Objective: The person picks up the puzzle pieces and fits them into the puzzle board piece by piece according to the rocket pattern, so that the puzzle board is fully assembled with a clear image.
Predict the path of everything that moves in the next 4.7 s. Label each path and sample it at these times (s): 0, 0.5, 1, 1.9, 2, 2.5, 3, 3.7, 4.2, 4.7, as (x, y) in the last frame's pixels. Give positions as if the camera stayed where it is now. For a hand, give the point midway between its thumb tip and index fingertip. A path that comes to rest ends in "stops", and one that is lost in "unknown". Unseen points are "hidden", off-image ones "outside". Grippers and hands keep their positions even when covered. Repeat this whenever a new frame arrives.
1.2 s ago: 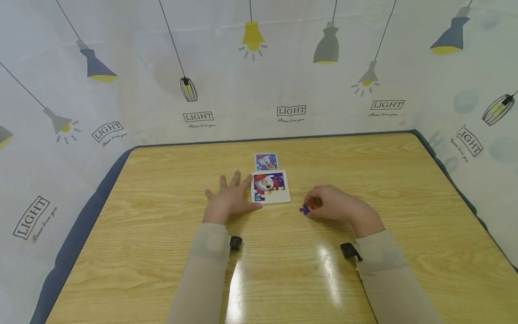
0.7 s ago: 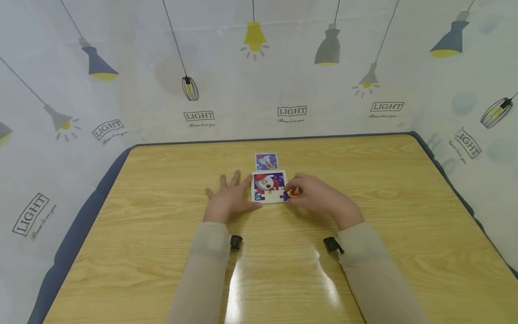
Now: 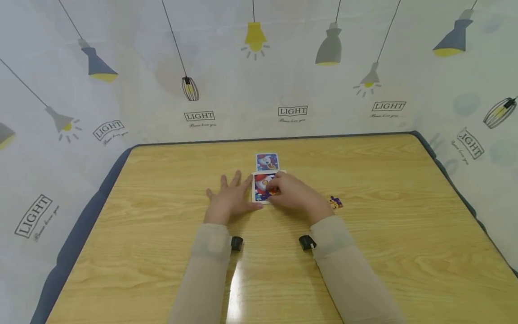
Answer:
purple and yellow puzzle piece: (335, 202) (335, 202) (335, 202) (336, 201) (336, 201) (337, 203) (337, 205) (331, 203) (307, 192) (283, 191)
right hand: (267, 194) (268, 193) (271, 191) (327, 197) (327, 199) (330, 201) (332, 204) (326, 200) (304, 190) (281, 189)

